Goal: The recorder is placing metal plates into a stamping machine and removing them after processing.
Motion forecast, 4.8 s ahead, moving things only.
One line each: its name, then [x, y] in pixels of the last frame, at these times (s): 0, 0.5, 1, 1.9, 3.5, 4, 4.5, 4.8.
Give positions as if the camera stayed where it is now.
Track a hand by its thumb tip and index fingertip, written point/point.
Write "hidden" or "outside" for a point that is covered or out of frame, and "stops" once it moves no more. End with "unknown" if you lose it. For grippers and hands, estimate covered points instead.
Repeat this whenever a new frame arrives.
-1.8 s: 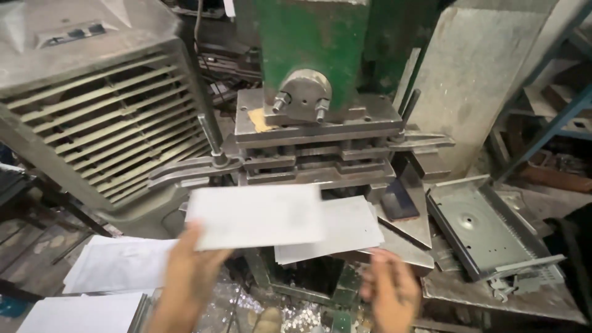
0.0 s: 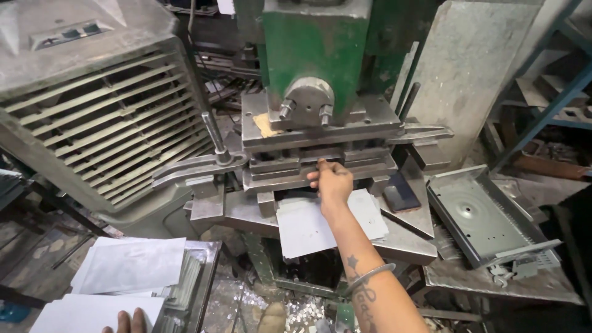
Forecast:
grey metal plate: [322, 159] [310, 161] [329, 223] [324, 225] hidden hidden hidden hidden
grey metal plate: [97, 315] [91, 326] [163, 274] [318, 161] [327, 226] [318, 235] stops
grey metal plate: hidden hidden hidden [82, 332] [98, 288] [323, 180] [321, 157] [317, 158]
right hand: [322, 161]/[317, 167] [320, 166]/[317, 167] [332, 237]/[325, 252] [315, 166]/[311, 164] [335, 247]/[330, 252] [324, 206]/[317, 205] [311, 165]/[304, 167] [321, 164]/[316, 165]

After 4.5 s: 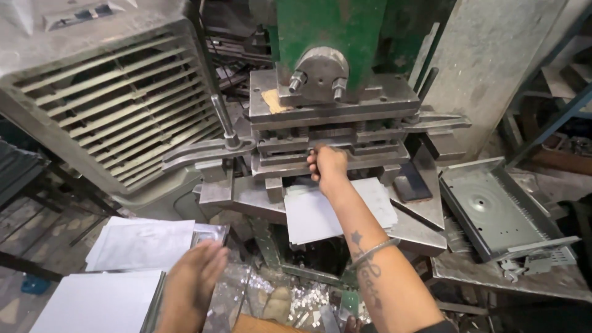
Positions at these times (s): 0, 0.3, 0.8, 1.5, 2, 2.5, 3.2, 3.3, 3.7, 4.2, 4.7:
grey metal plate: [330, 142] [326, 143] [331, 146] [333, 184] [317, 213] stops
grey metal plate: [97, 303] [97, 303] [97, 303] [95, 307] [167, 234] [331, 162] [330, 157] [328, 161] [301, 151] [313, 147] [319, 148]
left hand: [200, 246]/[208, 240] [122, 277]/[122, 279] [157, 312]/[137, 299] [149, 323]/[134, 306] [88, 259]/[101, 255] [270, 172]/[283, 170] [167, 267]/[143, 257] [177, 283]/[146, 265] [179, 289]/[150, 267] stops
right hand: [319, 150]/[312, 152] [330, 149]/[324, 150] [334, 148]/[327, 151] [336, 206]/[333, 212] [330, 234]/[322, 244] [314, 175]/[310, 175] [333, 166]/[330, 168] [340, 174]/[338, 177] [327, 164]/[320, 161] [318, 151]/[310, 152] [332, 150]/[326, 149]

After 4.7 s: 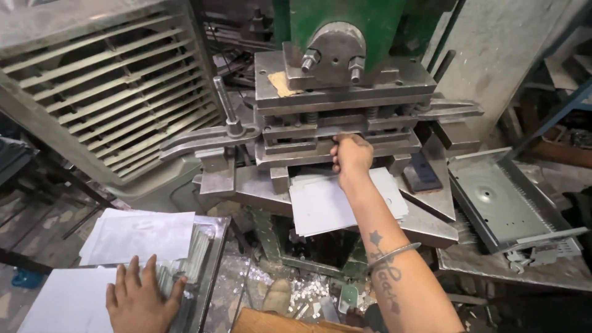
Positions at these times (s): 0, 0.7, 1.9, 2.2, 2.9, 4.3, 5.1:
grey metal plate: [339, 132] hidden [331, 205] [331, 205] [331, 205] [331, 205] hidden
grey metal plate: [81, 301] [81, 301] [127, 226] [329, 159] [327, 136] [337, 132] [347, 194]
left hand: [183, 281]/[150, 260] [182, 281]/[148, 260] [51, 256]/[75, 241] [268, 172]/[276, 163] [276, 149]/[289, 153] unknown
right hand: [340, 138]/[335, 137] [340, 133]/[336, 132] [337, 227]/[330, 225] [336, 194]/[328, 189] [329, 142]/[323, 145] [346, 135]/[337, 135] [354, 223]/[346, 238]

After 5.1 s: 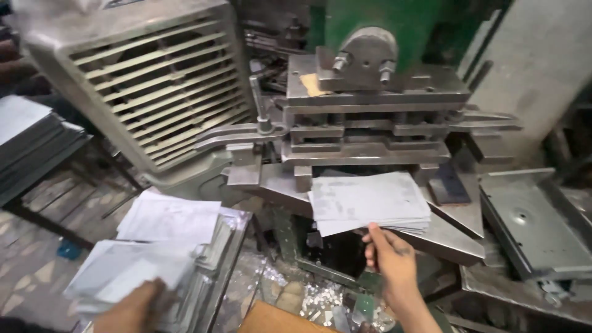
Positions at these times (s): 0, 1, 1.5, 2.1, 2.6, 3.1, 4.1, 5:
grey metal plate: [368, 198] [350, 197] [350, 197] [350, 197] [350, 197] hidden hidden hidden
grey metal plate: [128, 276] [365, 145] [364, 131] [364, 133] [365, 143] [367, 202] [351, 204] [351, 204]
grey metal plate: hidden [131, 267] [131, 267] [131, 267] [131, 267] [123, 279] [359, 144] [363, 134]
left hand: [163, 302]/[158, 285] [300, 151]/[314, 155] [193, 229]/[205, 230] [180, 294]/[179, 286] [180, 289]/[168, 276] [152, 307]/[151, 299] [304, 147]/[309, 154] [203, 260]/[166, 252]
right hand: [373, 227]/[364, 241] [362, 160]/[354, 164] [362, 138]/[355, 138] [367, 136]/[355, 143] [359, 154]/[356, 153] [366, 226]/[357, 237] [358, 155]/[352, 159] [369, 137]/[359, 143]

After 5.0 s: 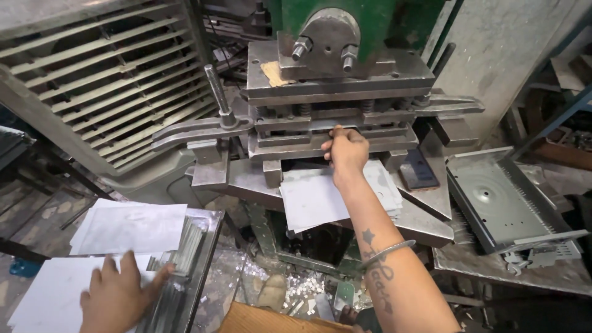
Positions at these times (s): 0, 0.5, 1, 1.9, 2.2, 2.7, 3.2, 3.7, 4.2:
grey metal plate: [333, 125] [330, 128] [336, 151] [325, 197] [325, 197] [325, 197] [325, 197] hidden hidden
grey metal plate: [65, 294] [65, 294] [96, 208] [312, 129] [324, 124] [330, 125] [328, 125] [337, 192] [338, 193]
left hand: [171, 268]/[130, 264] [128, 310]/[121, 294] [26, 262]/[18, 231] [272, 144]/[282, 149] [244, 194]/[258, 193] [144, 254]/[143, 251] [171, 290]/[136, 265] [164, 274]/[140, 264] [332, 231]/[317, 190]
right hand: [341, 127]/[331, 134] [338, 128]/[328, 133] [342, 172]/[336, 180] [322, 136]/[317, 137] [319, 133]/[313, 131] [338, 130]/[326, 135] [332, 128]/[326, 130] [335, 216]/[329, 219] [359, 286]/[351, 296]

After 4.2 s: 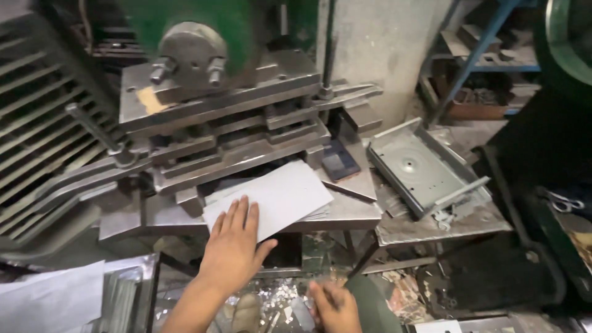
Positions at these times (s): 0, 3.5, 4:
grey metal plate: [273, 202] [296, 196] [296, 196]
grey metal plate: hidden [189, 222] [249, 146]
left hand: [273, 241]/[250, 204] [130, 250]/[145, 239] [194, 182]/[204, 182]
right hand: [313, 287]/[309, 298] [274, 265]/[264, 262] [251, 150]/[247, 152]

